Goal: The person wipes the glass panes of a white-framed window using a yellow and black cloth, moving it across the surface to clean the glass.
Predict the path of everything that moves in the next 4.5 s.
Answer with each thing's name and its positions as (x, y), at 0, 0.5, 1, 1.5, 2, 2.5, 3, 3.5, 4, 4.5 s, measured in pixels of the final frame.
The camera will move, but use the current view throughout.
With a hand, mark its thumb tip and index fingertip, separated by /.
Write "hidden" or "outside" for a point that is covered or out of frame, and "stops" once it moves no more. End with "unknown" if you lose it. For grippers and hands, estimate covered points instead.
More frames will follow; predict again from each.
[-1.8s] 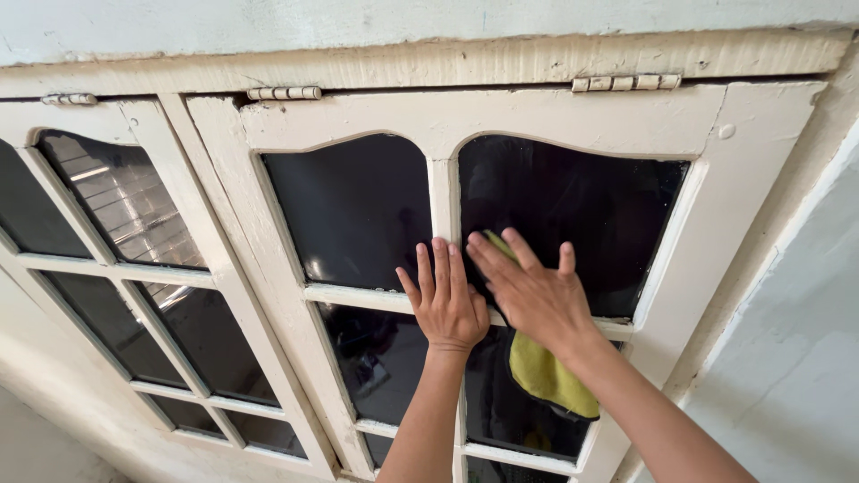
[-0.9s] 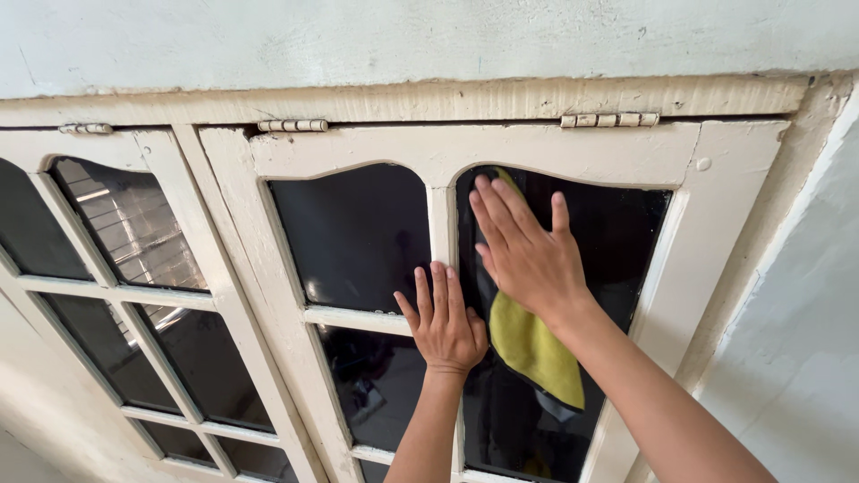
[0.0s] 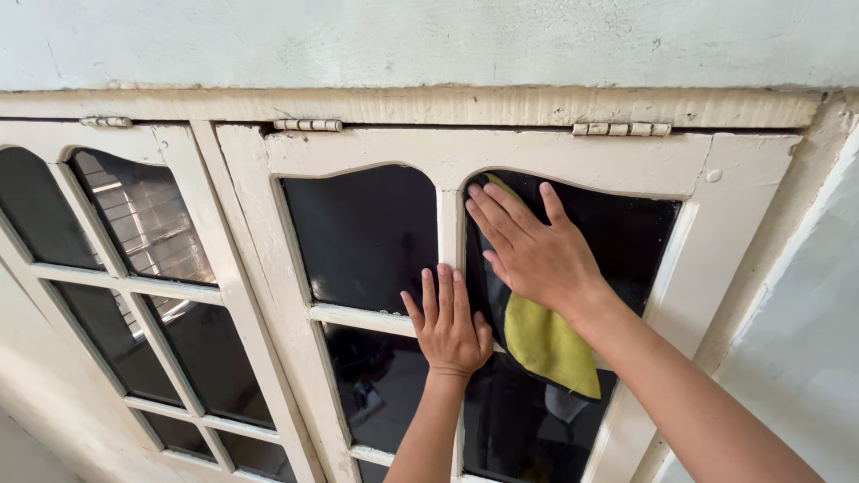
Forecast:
yellow and black cloth: (537, 309) (579, 323) (580, 337) (546, 351) (584, 361) (544, 362) (532, 368) (551, 377) (623, 388) (601, 385)
left hand: (475, 312)/(454, 270) (472, 311)/(450, 269) (472, 311)/(446, 269) (467, 313)/(445, 271) (468, 309)/(445, 268) (469, 302)/(456, 264) (458, 284)/(454, 247) stops
right hand: (487, 252)/(472, 201) (558, 259)/(571, 207) (551, 270)/(584, 218) (498, 301)/(502, 248) (559, 301)/(588, 257) (508, 306)/(520, 264) (490, 316)/(486, 274) (513, 330)/(523, 274) (600, 342)/(613, 292) (574, 331)/(610, 289)

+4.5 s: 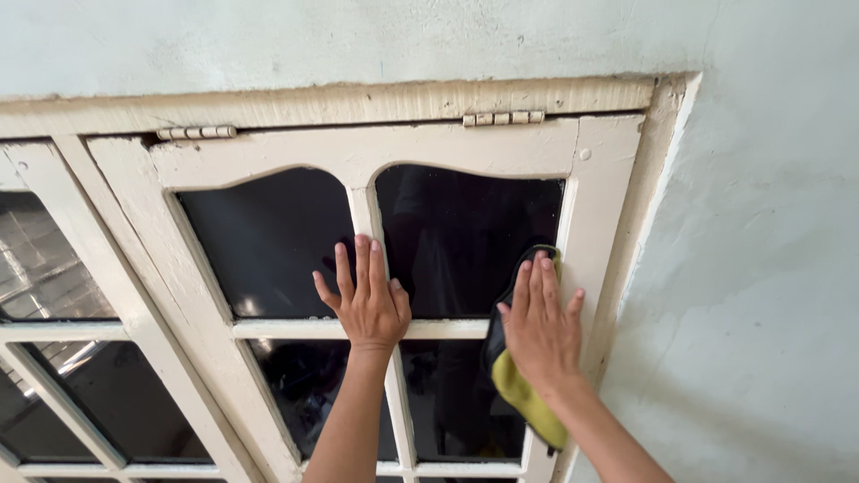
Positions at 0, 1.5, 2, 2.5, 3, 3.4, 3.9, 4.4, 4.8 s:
yellow and black cloth: (528, 352) (450, 305) (512, 323) (487, 317) (448, 306) (473, 313) (508, 324) (449, 303) (461, 316)
right hand: (500, 306)/(526, 263) (393, 252)/(386, 192) (495, 265)/(531, 213) (444, 259)/(474, 203) (396, 251)/(389, 195) (420, 265)/(420, 203) (489, 265)/(528, 214) (394, 254)/(389, 197) (403, 278)/(393, 224)

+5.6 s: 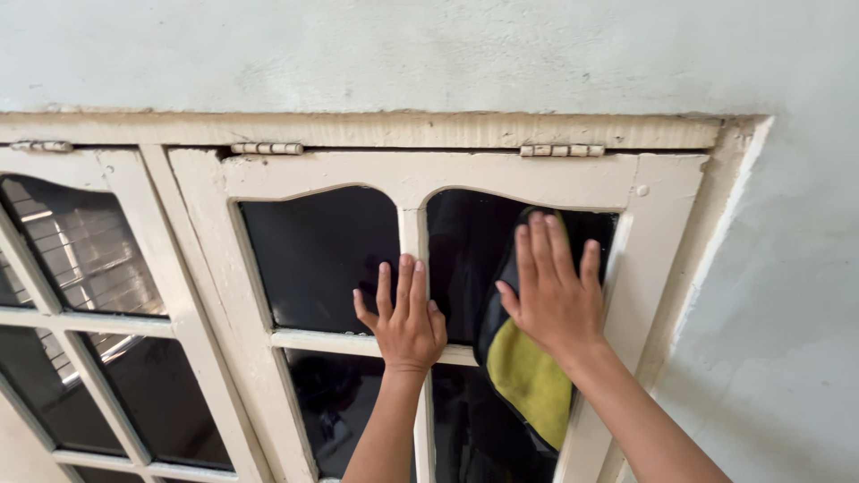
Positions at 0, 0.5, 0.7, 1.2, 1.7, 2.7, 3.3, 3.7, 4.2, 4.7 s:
yellow and black cloth: (528, 338) (543, 349) (529, 349) (482, 329) (521, 358) (493, 339) (511, 351) (500, 329) (537, 358) (544, 377)
right hand: (500, 285)/(524, 227) (532, 284)/(573, 233) (498, 282)/(533, 227) (433, 272)/(437, 216) (490, 308)/(508, 253) (442, 275)/(456, 221) (447, 309)/(436, 260) (441, 275)/(435, 219) (489, 306)/(488, 257) (520, 322)/(561, 279)

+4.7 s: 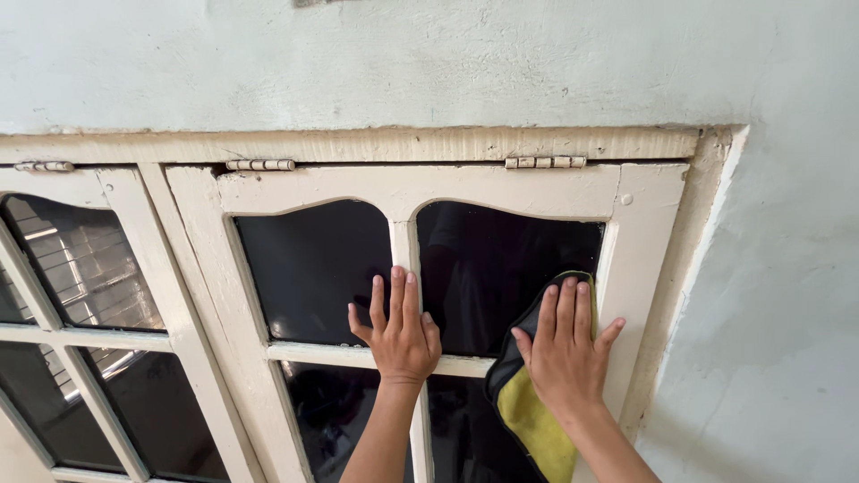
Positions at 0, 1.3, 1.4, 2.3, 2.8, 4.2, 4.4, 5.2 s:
yellow and black cloth: (540, 385) (538, 393) (557, 397) (544, 377) (536, 354) (543, 378) (537, 382) (527, 394)
right hand: (515, 330)/(554, 286) (496, 358)/(499, 296) (520, 359)/(526, 297) (522, 320)/(561, 273) (510, 290)/(553, 244) (525, 317)/(553, 276) (514, 328)/(549, 284) (498, 346)/(516, 302)

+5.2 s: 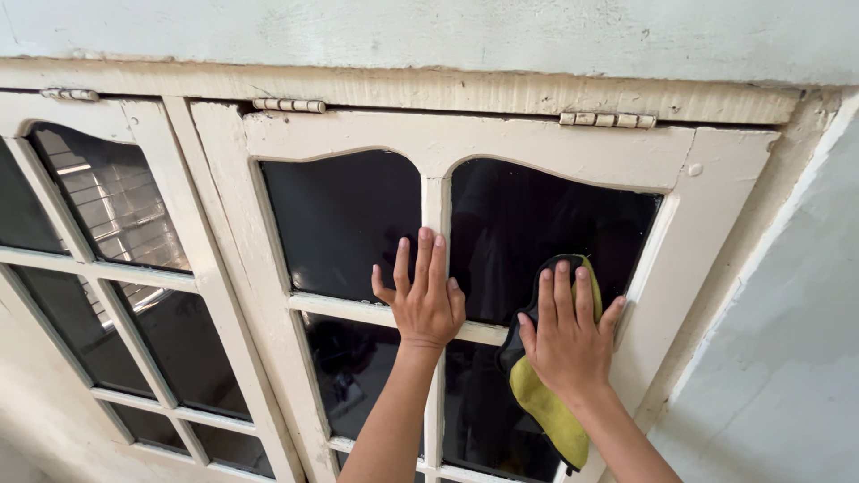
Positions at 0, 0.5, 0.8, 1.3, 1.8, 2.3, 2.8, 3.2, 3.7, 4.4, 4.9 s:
yellow and black cloth: (550, 368) (524, 365) (450, 339) (385, 330) (387, 301) (385, 284) (377, 286) (375, 266) (322, 283) (370, 259) (318, 285)
left hand: (447, 278)/(437, 237) (447, 297)/(440, 255) (473, 396)/(469, 357) (448, 351)/(424, 310) (454, 308)/(441, 276) (408, 236)/(396, 200) (418, 266)/(418, 229) (422, 218)/(415, 178) (326, 231)/(295, 194) (410, 228)/(406, 185) (327, 228)/(296, 191)
right hand: (523, 316)/(547, 274) (507, 313)/(504, 272) (454, 293)/(448, 249) (413, 298)/(404, 253) (429, 270)/(402, 237) (442, 241)/(436, 202) (436, 242)/(443, 208) (437, 245)/(443, 211) (438, 245)/(440, 209) (432, 225)/(443, 181) (435, 218)/(450, 166)

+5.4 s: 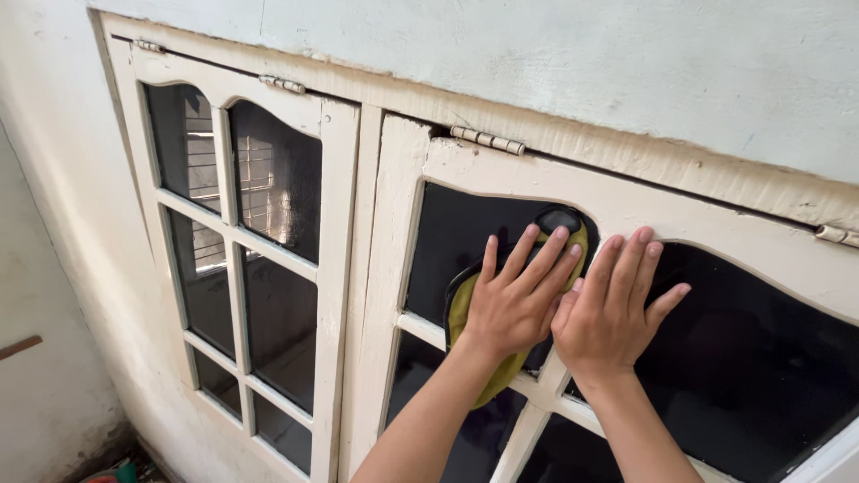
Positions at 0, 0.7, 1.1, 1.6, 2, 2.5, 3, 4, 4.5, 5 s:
yellow and black cloth: (503, 306) (446, 312) (503, 300) (433, 302) (455, 321) (480, 323) (427, 306) (443, 358) (444, 354) (499, 419)
left hand: (565, 286)/(577, 246) (479, 271)/(467, 225) (579, 276)/(594, 236) (459, 249)/(450, 205) (505, 291)/(476, 246) (531, 305)/(518, 254) (463, 278)/(445, 232) (480, 348)/(462, 302) (482, 352)/(459, 310) (519, 400)/(521, 359)
right hand: (583, 283)/(622, 237) (582, 282)/(624, 235) (584, 277)/(621, 235) (582, 281)/(620, 235) (577, 278)/(620, 236) (581, 282)/(618, 234) (577, 282)/(619, 234) (573, 285)/(617, 238) (622, 414)/(633, 373) (632, 427)/(634, 393)

